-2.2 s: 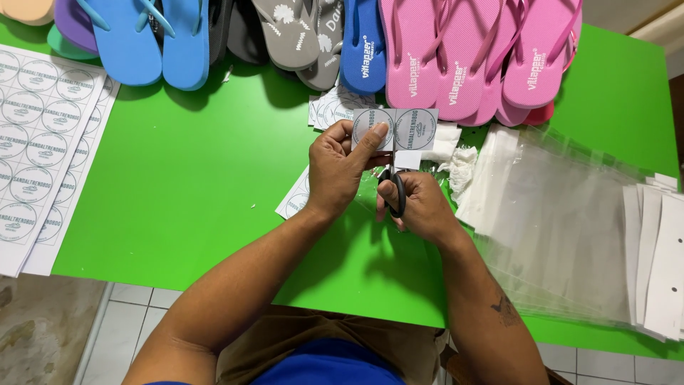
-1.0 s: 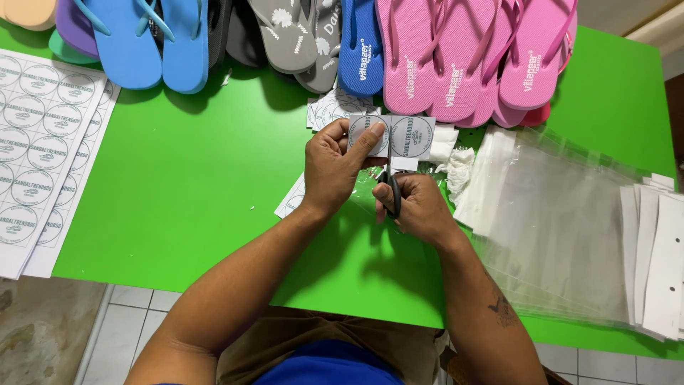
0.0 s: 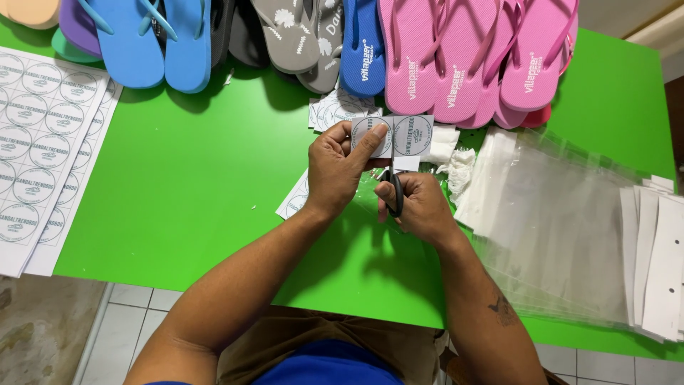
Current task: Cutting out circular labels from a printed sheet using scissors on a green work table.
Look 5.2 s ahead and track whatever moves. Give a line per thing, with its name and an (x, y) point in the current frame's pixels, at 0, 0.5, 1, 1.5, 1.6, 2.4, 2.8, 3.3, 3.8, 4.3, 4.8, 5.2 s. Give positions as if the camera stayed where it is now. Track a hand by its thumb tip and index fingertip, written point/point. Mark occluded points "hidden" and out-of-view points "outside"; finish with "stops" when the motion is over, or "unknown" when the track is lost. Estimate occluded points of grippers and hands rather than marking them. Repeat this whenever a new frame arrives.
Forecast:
black-handled scissors: (393, 179) (390, 178) (396, 177) (395, 177) (395, 177) (387, 179) (381, 188) (407, 168) (451, 152) (454, 151) (450, 153) (445, 154)
square paper label with round logo: (372, 137) (369, 138) (375, 145) (374, 144) (375, 144) (366, 151) (363, 162) (345, 112) (355, 108) (355, 108) hidden hidden
square paper label with round logo: (413, 136) (409, 136) (417, 146) (416, 145) (416, 145) (401, 143) (382, 164) (382, 164) (382, 164) (383, 162) (356, 115) (352, 123)
left hand: (384, 126)/(379, 133) (379, 125)/(376, 132) (387, 132)/(381, 140) (386, 132)/(381, 139) (384, 133)/(379, 141) (386, 130)/(375, 122) (383, 141)/(377, 136) (347, 105)/(334, 89) (384, 153)/(368, 130) (374, 169)/(367, 152) (352, 115)/(339, 120) (351, 122)/(339, 110)
right hand: (375, 183)/(382, 210) (373, 184)/(381, 210) (377, 182)/(385, 212) (378, 182)/(385, 212) (379, 182)/(385, 212) (372, 183)/(380, 216) (364, 193)/(377, 222) (389, 172)/(389, 202) (444, 141)/(418, 176) (440, 141)/(419, 173) (430, 145)/(414, 178) (425, 145)/(412, 178)

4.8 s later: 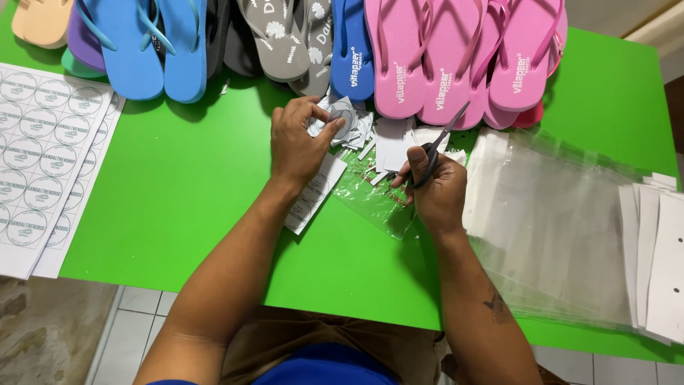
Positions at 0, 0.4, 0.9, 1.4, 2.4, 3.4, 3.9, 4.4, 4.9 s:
black-handled scissors: (433, 152) (428, 153) (425, 153) (421, 152) (476, 160) (385, 184) stops
paper strip with two round logos: (315, 194) (315, 194) (315, 194) (301, 188) (395, 126) (337, 109) (349, 117) stops
left hand: (340, 118)/(328, 124) (339, 125)/(327, 114) (325, 132)/(308, 131) (323, 189)/(309, 171) (402, 159)/(384, 153) (371, 129)/(366, 121) (380, 138)/(379, 135) stops
right hand: (413, 144)/(400, 177) (408, 145)/(398, 177) (404, 149)/(398, 179) (399, 149)/(393, 180) (443, 140)/(476, 146) (367, 186)/(365, 208) (375, 183)/(370, 209) stops

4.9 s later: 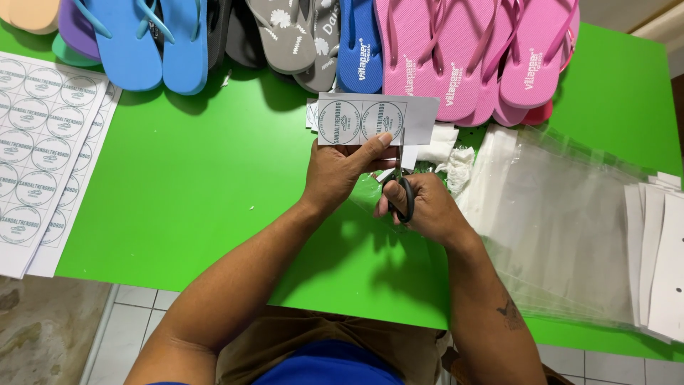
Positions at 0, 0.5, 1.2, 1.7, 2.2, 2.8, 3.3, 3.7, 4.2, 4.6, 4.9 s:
paper strip with two round logos: (375, 120) (374, 118) (373, 118) (363, 124) (369, 130) (368, 130) (367, 129) (364, 129) (370, 137) stops
left hand: (391, 137)/(389, 133) (389, 137)/(386, 130) (388, 135)/(385, 129) (384, 131)/(382, 132) (393, 135)/(385, 135) (389, 136)/(383, 133) (388, 135)/(383, 133) (383, 128)/(377, 125) stops
right hand: (383, 179)/(379, 211) (376, 180)/(378, 214) (374, 181)/(378, 214) (369, 189)/(377, 216) (372, 188)/(378, 213) stops

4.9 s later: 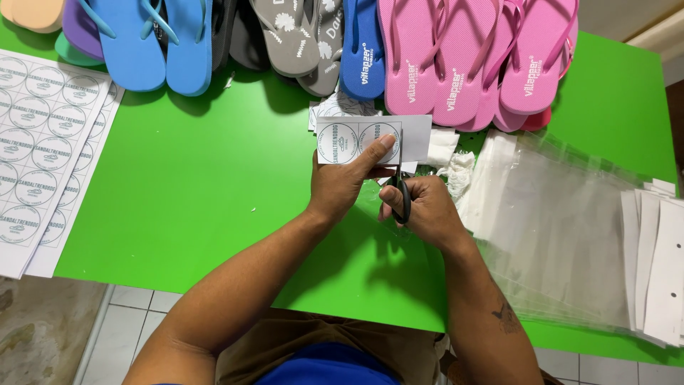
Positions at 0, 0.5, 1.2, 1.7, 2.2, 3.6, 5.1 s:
black-handled scissors: (399, 184) (398, 184) (401, 182) (400, 181) (401, 181) (405, 179) (465, 160)
paper strip with two round logos: (373, 140) (372, 140) (375, 145) (375, 145) (375, 144) (374, 148) (406, 133)
left hand: (394, 139)/(380, 129) (396, 137)/(381, 128) (393, 143)/(377, 132) (391, 142)/(378, 129) (393, 142)/(378, 128) (393, 149)/(381, 137) (392, 136)/(382, 144)
right hand: (375, 187)/(382, 215) (373, 187)/(381, 215) (375, 187)/(382, 213) (375, 186)/(383, 213) (375, 186)/(383, 214) (379, 180)/(385, 208) (430, 149)/(459, 136)

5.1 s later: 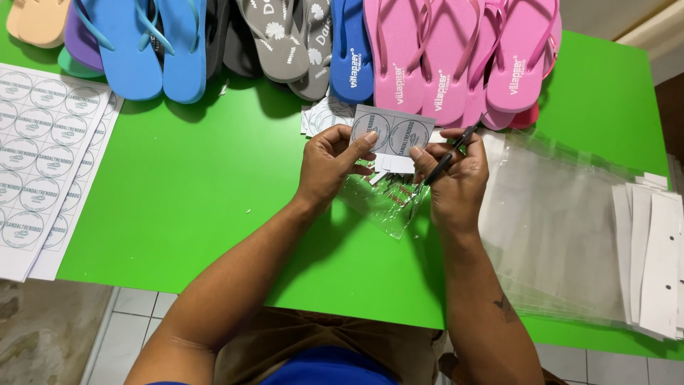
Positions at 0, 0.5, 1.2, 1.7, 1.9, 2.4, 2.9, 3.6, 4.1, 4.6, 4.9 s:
black-handled scissors: (449, 157) (391, 174) (383, 183) stops
paper strip with two round logos: (391, 133) (356, 104) (383, 127) (384, 129) (383, 128) (381, 126) (378, 126) (376, 125) (374, 130) stops
left hand: (377, 136)/(369, 143) (347, 112)/(346, 119) (373, 134)/(368, 143) (375, 135)/(370, 142) (373, 135)/(368, 142) (370, 133)/(366, 141) (370, 130)/(365, 140) (369, 131)/(363, 141) (363, 126)/(357, 134) (368, 129)/(363, 139) (366, 129)/(361, 139)
right hand: (415, 147)/(443, 134) (380, 173)/(371, 198) (366, 183)/(375, 213) (367, 183)/(372, 214) (367, 182)/(371, 214) (364, 183)/(370, 214) stops

